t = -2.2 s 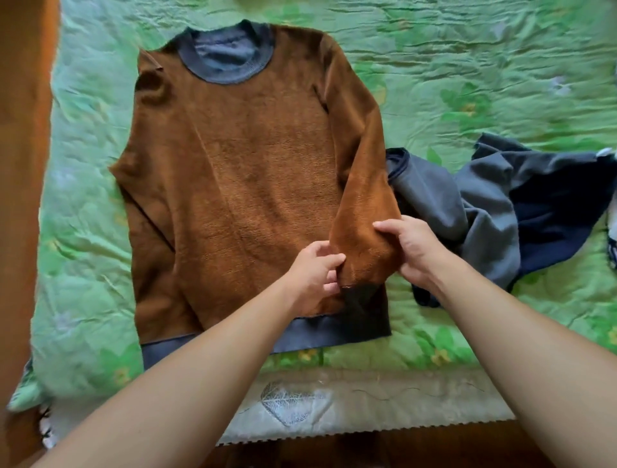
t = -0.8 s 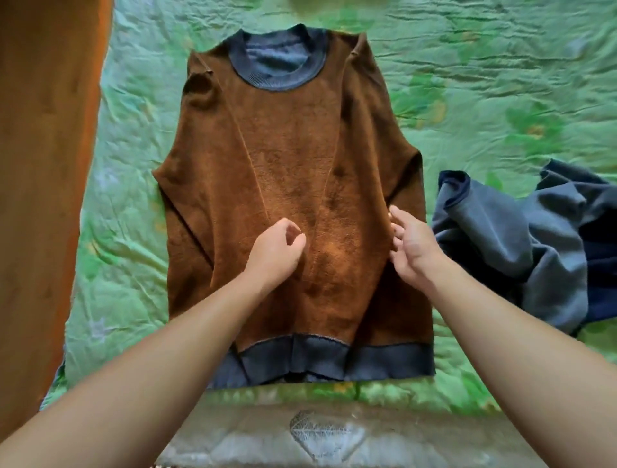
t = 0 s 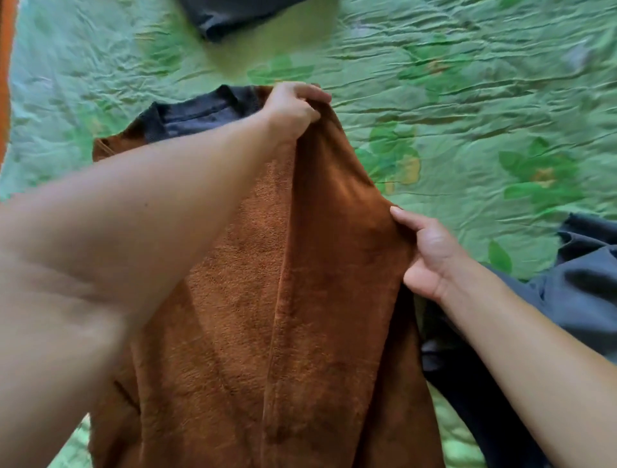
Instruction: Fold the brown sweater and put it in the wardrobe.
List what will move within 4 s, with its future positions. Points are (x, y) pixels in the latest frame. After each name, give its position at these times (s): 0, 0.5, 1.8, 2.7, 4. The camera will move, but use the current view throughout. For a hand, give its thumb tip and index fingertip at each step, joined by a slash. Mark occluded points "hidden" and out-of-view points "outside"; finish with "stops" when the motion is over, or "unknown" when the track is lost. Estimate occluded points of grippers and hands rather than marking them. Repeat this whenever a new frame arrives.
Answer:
brown sweater with grey trim: (265, 299) (259, 314) (247, 306) (233, 248) (254, 342)
left hand: (312, 126)/(328, 107) (302, 250)/(294, 209) outside (200, 399)/(202, 339) (211, 375)/(208, 357)
right hand: (381, 216)/(369, 215) (320, 254)/(329, 209) outside (317, 384)/(300, 333) (297, 362)/(301, 333)

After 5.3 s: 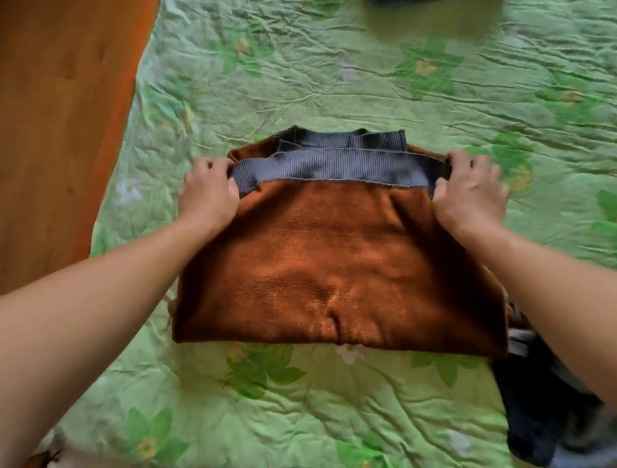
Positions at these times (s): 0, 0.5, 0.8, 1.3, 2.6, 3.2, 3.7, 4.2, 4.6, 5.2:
brown sweater with grey trim: (337, 251) (338, 247) (338, 247) (303, 269) (411, 246) (300, 290) (292, 285) (297, 278) (297, 293) outside
left hand: (232, 178)/(227, 161) (233, 158)/(216, 125) (258, 258)/(239, 220) (212, 304)/(197, 294) (386, 316)/(344, 300) (208, 256)/(176, 225) (257, 302)/(234, 262) (239, 296)/(205, 262) (233, 306)/(212, 258) unknown
right hand: (439, 180)/(451, 163) (427, 163)/(442, 136) (341, 271)/(339, 221) (220, 217)/(198, 208) (435, 212)/(466, 199) (332, 324)/(339, 324) (296, 296)/(308, 254) (342, 248)/(364, 215) (366, 273)/(364, 260) unknown

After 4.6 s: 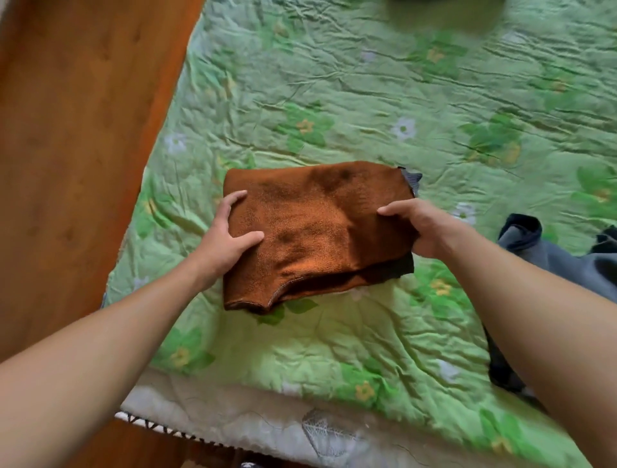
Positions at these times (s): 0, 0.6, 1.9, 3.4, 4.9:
brown sweater with grey trim: (316, 232) outside hidden hidden hidden
left hand: (264, 234)/(249, 194) (469, 231)/(472, 101) unknown
right hand: (376, 217)/(374, 211) outside unknown

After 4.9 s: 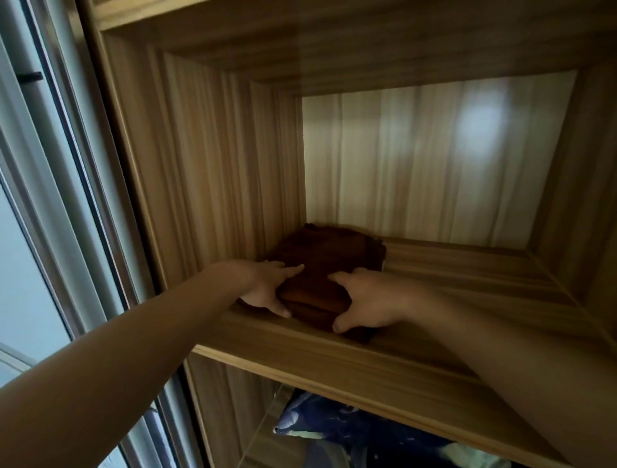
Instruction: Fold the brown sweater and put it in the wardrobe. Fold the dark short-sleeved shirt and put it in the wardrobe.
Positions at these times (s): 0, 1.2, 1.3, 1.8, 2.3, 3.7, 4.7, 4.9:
brown sweater with grey trim: (323, 270) (354, 293) (354, 293) hidden hidden hidden hidden hidden
left hand: (292, 315)/(301, 262) (194, 439)/(182, 380) outside unknown
right hand: (328, 330)/(324, 272) (290, 407)/(290, 360) outside/(239, 425) unknown

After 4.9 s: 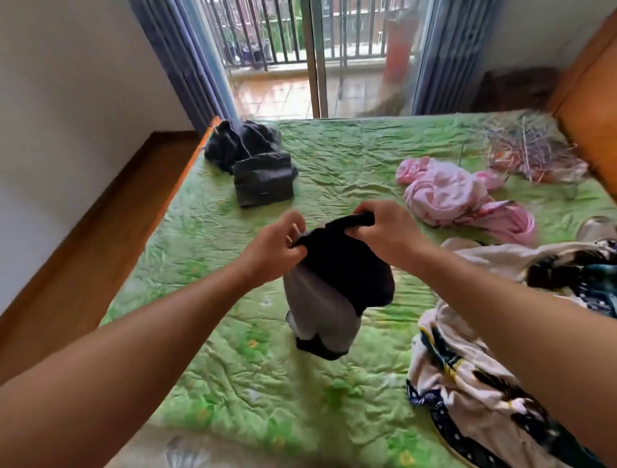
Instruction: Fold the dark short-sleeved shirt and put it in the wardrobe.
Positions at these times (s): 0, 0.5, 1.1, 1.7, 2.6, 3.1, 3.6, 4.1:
grey and navy sleeveless shirt: (335, 285) (273, 248) (269, 273) (243, 246) (273, 278) (264, 273) (218, 264) (205, 246)
left hand: (300, 251)/(302, 239) (230, 227)/(249, 216) (213, 234)/(225, 233) (181, 157)/(195, 163) (261, 177)/(258, 159) (236, 179)/(251, 153) (150, 128)/(172, 128) (74, 121)/(101, 123)
right hand: (347, 230)/(351, 224) (282, 109)/(288, 93) (299, 59)/(307, 37) (344, 142)/(355, 129) (248, 149)/(263, 108) (293, 196)/(286, 192) (271, 232)/(269, 227) (314, 210)/(310, 210)

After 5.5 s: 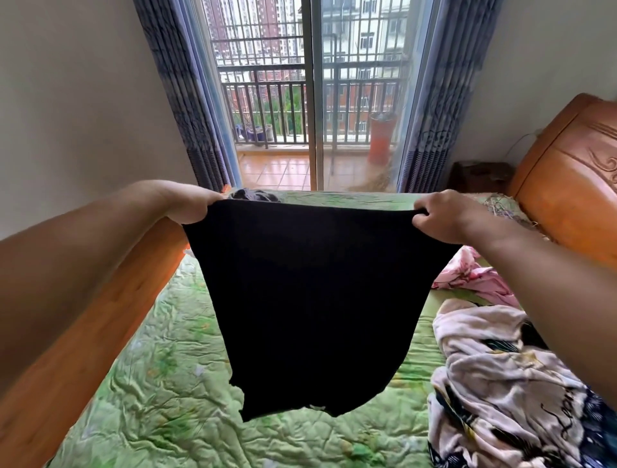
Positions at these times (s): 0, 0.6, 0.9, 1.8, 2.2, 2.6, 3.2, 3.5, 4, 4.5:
grey and navy sleeveless shirt: (318, 299) (313, 202) (311, 204) (320, 355) (317, 349) (320, 351) (320, 352) (321, 355) (321, 355) (320, 346)
left hand: (196, 211)/(225, 215) (218, 133)/(228, 129) (229, 197)/(240, 189) (270, 442)/(266, 437) (289, 430)/(295, 424) (293, 451)/(304, 432) (278, 439)/(279, 428) (275, 458)/(275, 445) outside/(269, 447) (254, 444)/(263, 434)
right hand: (414, 217)/(416, 221) (395, 120)/(399, 120) (380, 178)/(382, 174) (379, 437)/(378, 437) (290, 384)/(298, 374) (324, 411)/(325, 395) (340, 434)/(340, 434) (337, 436)/(334, 430) (342, 461)/(344, 442) (365, 442)/(352, 432)

